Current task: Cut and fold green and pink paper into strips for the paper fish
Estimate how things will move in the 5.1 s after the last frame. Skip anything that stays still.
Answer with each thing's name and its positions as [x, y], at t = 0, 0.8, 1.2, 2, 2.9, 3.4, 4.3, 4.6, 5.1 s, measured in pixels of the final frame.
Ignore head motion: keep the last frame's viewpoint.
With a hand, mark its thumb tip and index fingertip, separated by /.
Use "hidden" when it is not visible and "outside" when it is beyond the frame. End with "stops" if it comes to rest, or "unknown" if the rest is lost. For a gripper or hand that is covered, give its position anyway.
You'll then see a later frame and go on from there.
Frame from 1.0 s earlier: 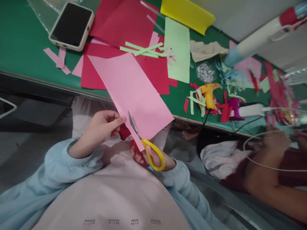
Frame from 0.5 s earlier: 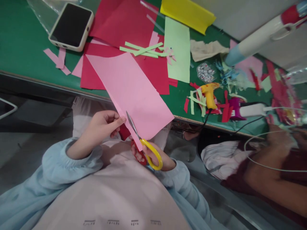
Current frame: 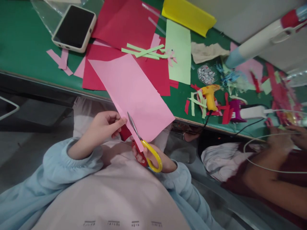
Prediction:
pink paper sheet: [135, 96] [134, 97] [134, 96] [131, 91] [128, 89] [127, 92] stops
scissors with yellow and red handles: [143, 144] [143, 144] [144, 145] [172, 163] [156, 138] [156, 132] [151, 141] [146, 140] [141, 139]
left hand: [129, 121]/[121, 127] [128, 120]/[120, 128] [126, 117]/[121, 123] [120, 100]/[116, 102] [118, 102]/[115, 103] [111, 97]/[112, 103] [125, 119]/[124, 130] [126, 121]/[125, 132] [127, 123]/[125, 135]
right hand: [144, 147]/[136, 154] [142, 153]/[141, 155] [143, 154]/[140, 155] [182, 173]/[167, 171] [151, 146]/[158, 150] [155, 140]/[154, 143] [149, 147]/[145, 148] [147, 144]/[146, 152] [143, 142]/[141, 149]

